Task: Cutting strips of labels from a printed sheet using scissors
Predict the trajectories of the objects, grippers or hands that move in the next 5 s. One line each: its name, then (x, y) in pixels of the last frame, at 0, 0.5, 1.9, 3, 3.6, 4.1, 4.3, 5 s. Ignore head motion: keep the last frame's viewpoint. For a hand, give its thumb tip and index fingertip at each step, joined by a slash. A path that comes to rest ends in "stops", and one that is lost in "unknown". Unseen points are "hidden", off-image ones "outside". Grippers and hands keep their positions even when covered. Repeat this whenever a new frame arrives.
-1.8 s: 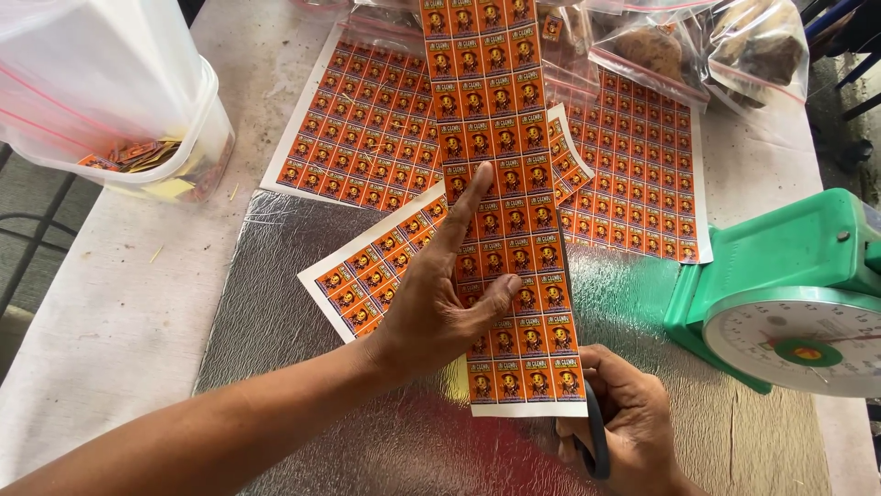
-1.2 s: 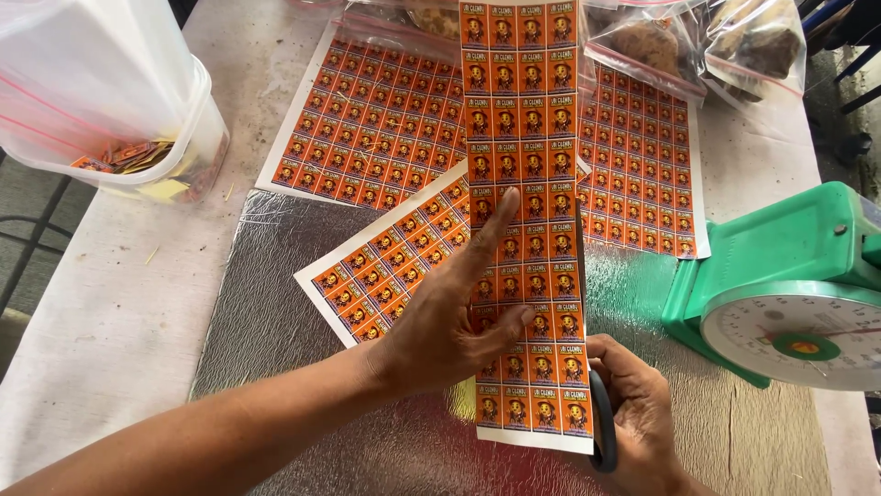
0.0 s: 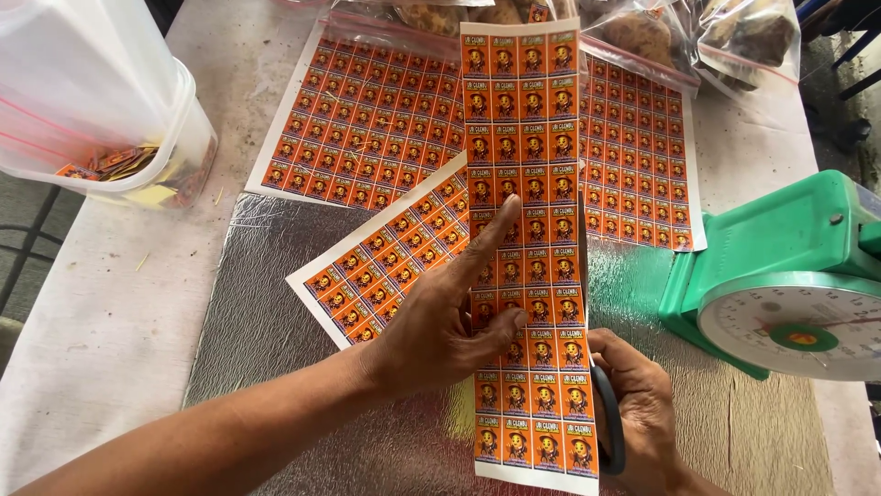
long strip of orange labels: (527, 262) (528, 263) (526, 261) (507, 273) (519, 293) (524, 300) stops
left hand: (521, 316)/(512, 201) (517, 314)/(510, 202) (516, 312)/(507, 199) (499, 274)/(483, 176) (515, 304)/(503, 194) (521, 311)/(513, 202) stops
right hand: (558, 376)/(552, 345) (541, 386)/(546, 347) (545, 382)/(548, 339) (535, 386)/(535, 350) (558, 377)/(544, 342) (550, 374)/(549, 342) (545, 374)/(545, 338) (539, 387)/(547, 340)

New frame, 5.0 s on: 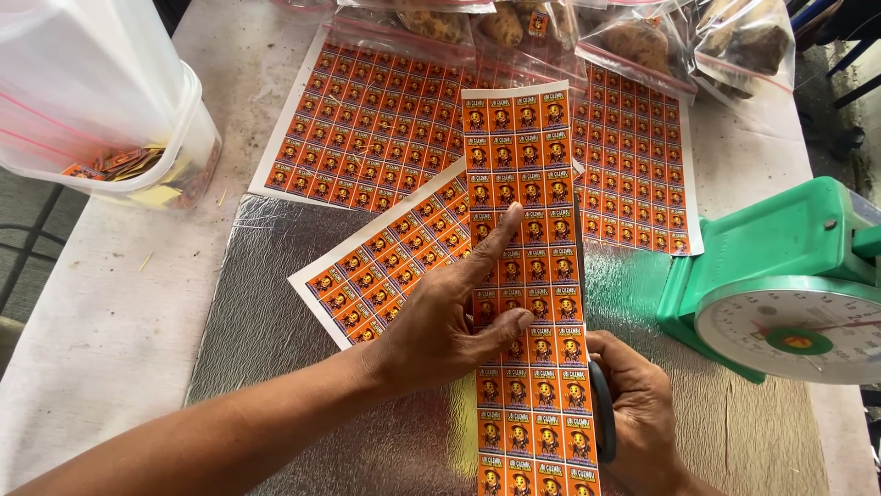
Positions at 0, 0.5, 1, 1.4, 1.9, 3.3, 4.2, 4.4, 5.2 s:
long strip of orange labels: (529, 306) (529, 306) (528, 305) (519, 307) (508, 288) (538, 365) stops
black-handled scissors: (588, 338) (587, 337) (585, 337) (582, 359) (575, 335) (594, 347) (596, 352) (594, 353) (591, 347)
left hand: (523, 316)/(514, 207) (522, 316)/(515, 207) (520, 316)/(514, 209) (516, 311)/(506, 185) (503, 274)/(468, 176) (522, 308)/(510, 200) stops
right hand: (539, 388)/(547, 342) (538, 392)/(544, 345) (537, 389)/(545, 344) (547, 380)/(542, 349) (547, 394)/(544, 373) (551, 371)/(552, 349) (537, 389)/(546, 343) (542, 379)/(544, 350) (565, 354)/(547, 357)

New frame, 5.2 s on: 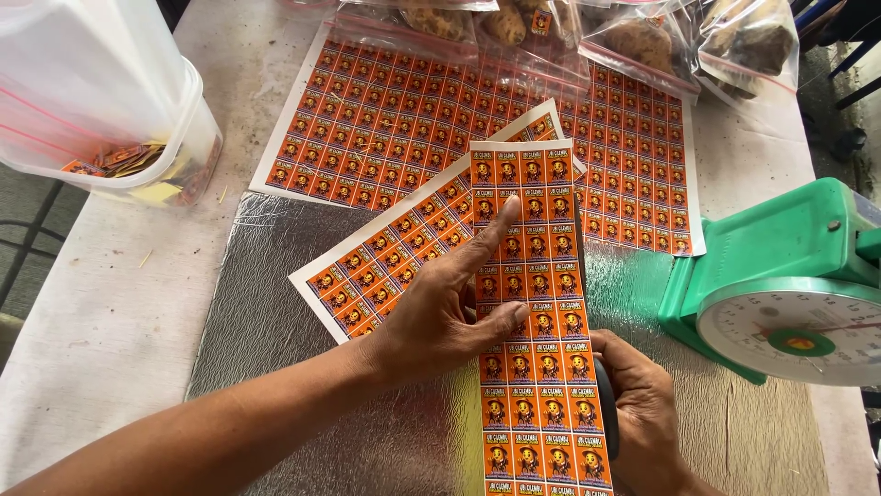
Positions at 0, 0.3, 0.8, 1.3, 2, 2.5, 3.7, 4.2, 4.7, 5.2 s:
long strip of orange labels: (537, 365) (537, 366) (538, 366) (545, 392) (547, 393) (546, 394) (538, 413) (543, 427) stops
left hand: (522, 308)/(516, 202) (523, 308)/(516, 202) (523, 308)/(516, 200) (534, 334)/(533, 226) (534, 333)/(537, 226) (532, 334)/(532, 228) (538, 341)/(531, 213) (542, 353)/(538, 228) stops
right hand: (567, 355)/(549, 357) (571, 353)/(548, 355) (541, 385)/(550, 355) (552, 371)/(559, 346) (541, 382)/(555, 350) (555, 368)/(553, 343) (563, 363)/(552, 344) (549, 375)/(555, 344) (544, 384)/(551, 347) (543, 389)/(552, 343)

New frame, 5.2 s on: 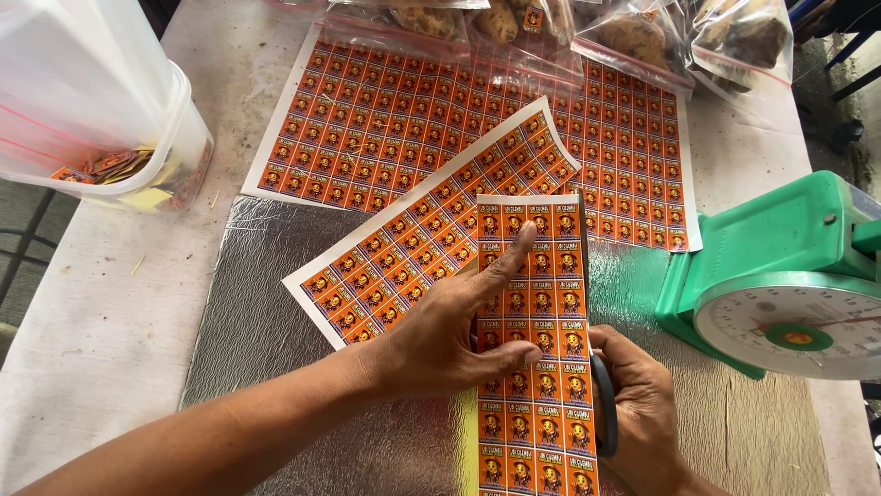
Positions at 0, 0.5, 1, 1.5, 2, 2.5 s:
long strip of orange labels: (535, 427) (535, 427) (515, 355) (495, 266) (517, 188) (516, 177)
black-handled scissors: (589, 333) (589, 333) (603, 312) (585, 309) stops
left hand: (535, 352)/(530, 226) (534, 355)/(528, 226) (502, 286)/(481, 178) (468, 226)/(391, 143) (496, 258)/(505, 252) (478, 237)/(507, 228)
right hand: (539, 388)/(548, 342) (548, 378)/(548, 344) (573, 351)/(569, 328) (539, 368)/(554, 334) (544, 365)/(557, 323) (542, 365)/(554, 326)

